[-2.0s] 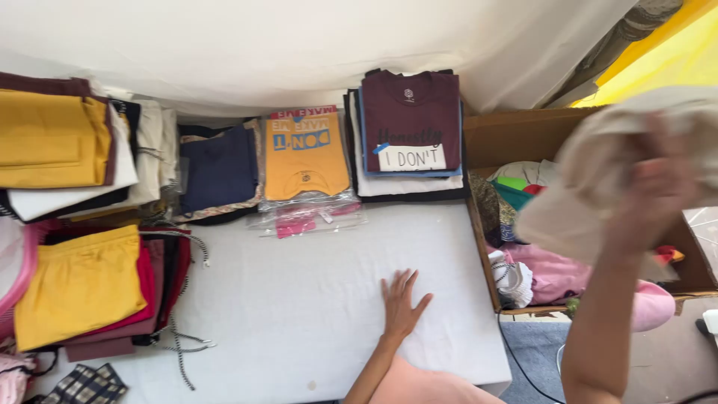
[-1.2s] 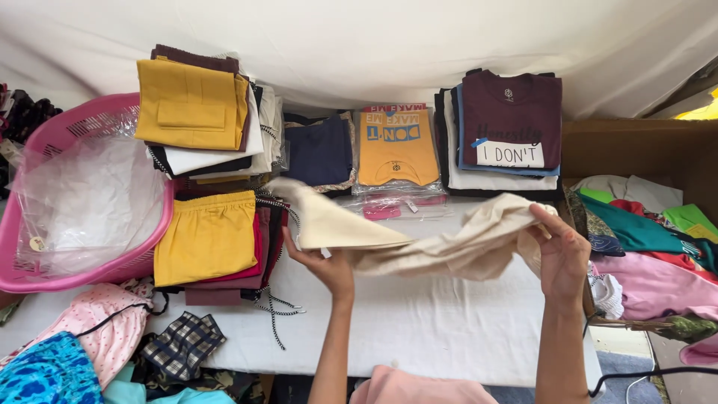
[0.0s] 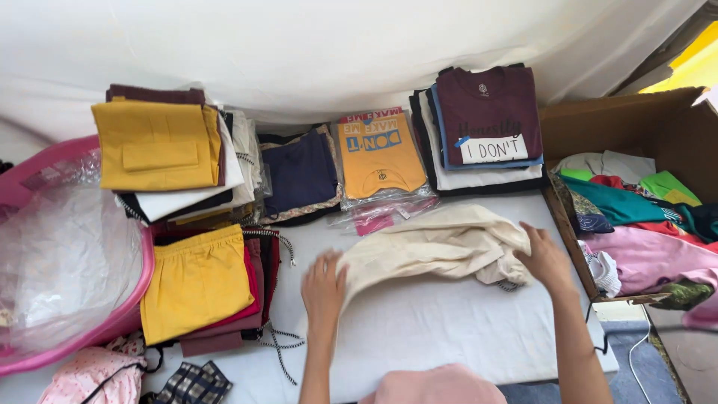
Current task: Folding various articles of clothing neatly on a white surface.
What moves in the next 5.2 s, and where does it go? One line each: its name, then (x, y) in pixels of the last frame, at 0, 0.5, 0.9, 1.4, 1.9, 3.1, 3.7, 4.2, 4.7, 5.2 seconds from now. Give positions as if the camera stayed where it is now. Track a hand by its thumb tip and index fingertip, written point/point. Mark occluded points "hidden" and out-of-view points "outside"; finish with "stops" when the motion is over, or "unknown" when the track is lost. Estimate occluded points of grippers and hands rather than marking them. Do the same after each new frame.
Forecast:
cream cargo pants: (432, 247) (428, 256) (435, 271) (433, 265) (454, 262) (441, 249) (450, 262) (454, 257) (441, 260) (447, 253)
left hand: (343, 266)/(338, 250) (305, 294)/(303, 287) (313, 306)/(310, 298) (353, 312)/(346, 304) (315, 288)/(317, 280) (341, 328)/(337, 319) (291, 310)/(286, 310) (273, 316)/(277, 319) (293, 311)/(293, 310) (293, 345)/(289, 335)
right hand: (516, 260)/(525, 225) (544, 229)/(554, 223) (568, 273)/(556, 257) (542, 242)/(546, 231) (580, 225)/(579, 219) (612, 222)/(613, 219) (606, 230)/(621, 220) (654, 209)/(662, 203) (578, 230)/(582, 215) (609, 252)/(612, 245)

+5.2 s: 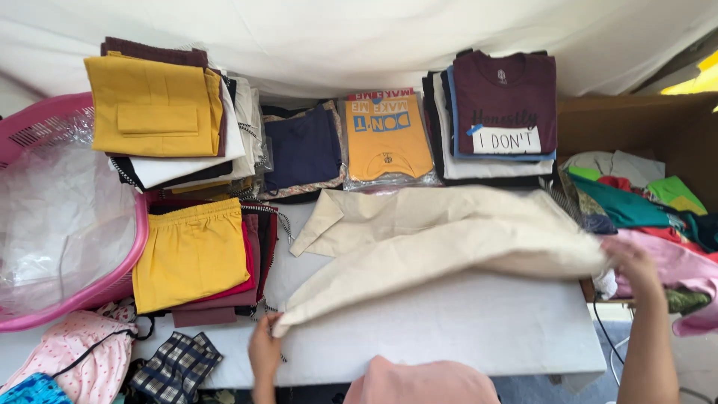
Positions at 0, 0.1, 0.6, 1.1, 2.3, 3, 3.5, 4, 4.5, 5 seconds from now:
cream cargo pants: (443, 240) (442, 253) (440, 242) (446, 248) (442, 256) (438, 269) (449, 267) (449, 267) (449, 263) (444, 270)
left hand: (281, 325)/(277, 314) (282, 336)/(272, 326) (283, 294)/(280, 302) (251, 319)/(248, 322) (291, 306)/(272, 305) (273, 327)/(261, 328) (335, 297)/(300, 292) (324, 276)/(315, 265) (323, 238)/(328, 228) (266, 322)/(259, 317)
right hand: (606, 247)/(608, 241) (593, 255)/(599, 247) (613, 211)/(616, 196) (641, 236)/(641, 219) (599, 254)/(605, 250) (595, 268)/(611, 260) (449, 276)/(458, 245) (550, 241)/(561, 236) (561, 258)/(561, 244) (600, 253)/(609, 246)

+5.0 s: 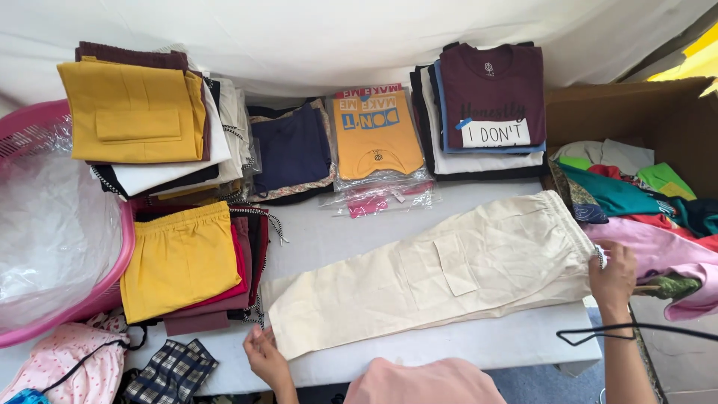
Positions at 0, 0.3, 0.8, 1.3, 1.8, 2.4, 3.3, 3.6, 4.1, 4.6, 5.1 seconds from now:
cream cargo pants: (440, 275) (435, 277) (435, 278) (446, 285) (443, 284) (439, 242) (409, 257) (417, 264) (427, 264) (425, 267) (436, 264)
left hand: (263, 330)/(256, 325) (299, 336)/(269, 336) (280, 341)/(254, 328) (297, 342)/(280, 333) (294, 352)/(295, 333) (228, 253)/(232, 242) (244, 291)/(249, 275) (251, 326)/(259, 309) (271, 321)/(252, 315) (272, 310)/(265, 321) (327, 306)/(316, 300)
right hand: (594, 254)/(603, 247) (579, 259)/(604, 255) (590, 255)/(594, 249) (606, 280)/(624, 259) (579, 310)/(562, 283) (612, 207)/(609, 192) (551, 278)/(540, 267) (565, 286)/(552, 275) (504, 260)/(502, 236) (414, 271)/(426, 242) (394, 277)/(399, 258)

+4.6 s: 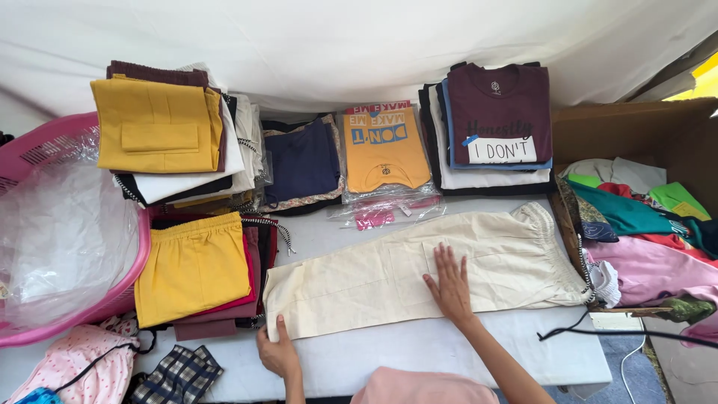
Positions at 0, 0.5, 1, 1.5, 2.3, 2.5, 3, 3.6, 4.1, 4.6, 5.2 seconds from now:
cream cargo pants: (432, 273) (443, 268) (458, 269) (441, 273) (455, 267) (456, 268) (439, 274) (430, 267) (436, 297) (421, 256) (427, 254)
left hand: (281, 315)/(274, 326) (335, 311)/(324, 304) (352, 319)/(349, 306) (278, 323)/(278, 318) (356, 321)/(361, 307) (349, 323)/(351, 298) (274, 334)/(284, 333) (263, 316)/(266, 316) (247, 296)/(232, 299) (296, 324)/(272, 320) (276, 308)/(266, 316)
right hand: (421, 277)/(433, 248) (401, 282)/(406, 264) (362, 282)/(365, 258) (367, 294)/(358, 282) (354, 281)/(354, 273) (354, 271)/(359, 257) (450, 277)/(456, 262) (557, 265)/(592, 270) (598, 211)/(648, 205) (538, 257)/(561, 250) (560, 241)/(571, 243)

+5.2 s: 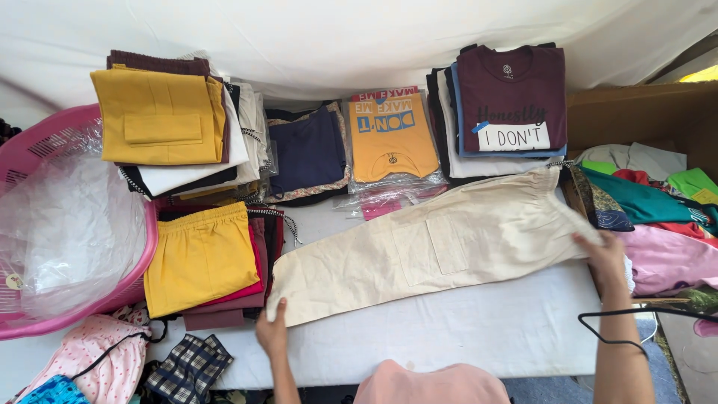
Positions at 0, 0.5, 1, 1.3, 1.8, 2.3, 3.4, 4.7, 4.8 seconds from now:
cream cargo pants: (435, 247) (437, 259) (443, 256) (443, 256) (443, 256) (452, 254) (463, 257) stops
left hand: (284, 299)/(274, 306) (292, 314)/(271, 318) (345, 321)/(334, 302) (402, 276)/(391, 252) (346, 288)/(330, 268) (328, 301)/(324, 294) (344, 326)/(344, 314) (342, 319)/(324, 301) (340, 316)/(321, 301)
right hand: (572, 235)/(583, 236) (557, 242)/(595, 219) (377, 294)/(377, 264) (399, 267)/(401, 241) (463, 228)/(475, 204) (369, 355)/(358, 321) (372, 337)/(367, 318) (345, 321)/(338, 290) (345, 317)/(339, 286)

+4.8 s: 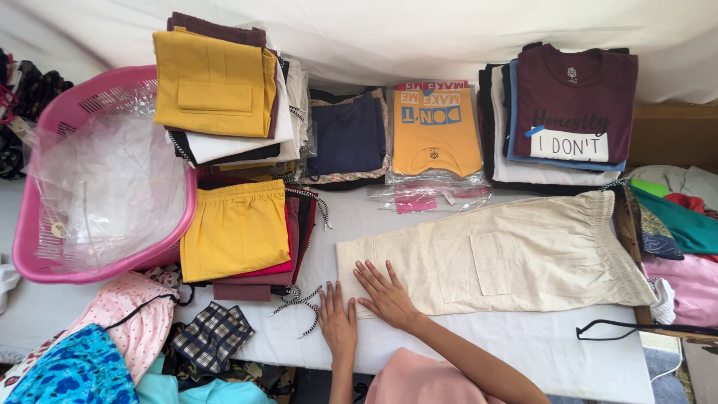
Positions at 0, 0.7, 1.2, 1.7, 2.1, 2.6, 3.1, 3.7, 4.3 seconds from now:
cream cargo pants: (488, 259) (515, 252) (520, 252) (522, 253) (520, 258) (472, 262) (473, 261) (500, 260) (507, 258)
left hand: (352, 299)/(335, 282) (441, 299)/(435, 282) (454, 315)/(448, 277) (436, 292)/(425, 266) (418, 269)/(407, 266) (369, 271)/(359, 268) (401, 276)/(378, 252) (461, 294)/(453, 269) (496, 312)/(494, 279)
right hand: (358, 301)/(356, 270) (420, 263)/(417, 256) (469, 251)/(481, 236) (443, 264)/(458, 237) (444, 270)/(461, 241) (414, 283)/(424, 255) (402, 276)/(414, 246) (444, 263)/(445, 258) (544, 238)/(549, 230)

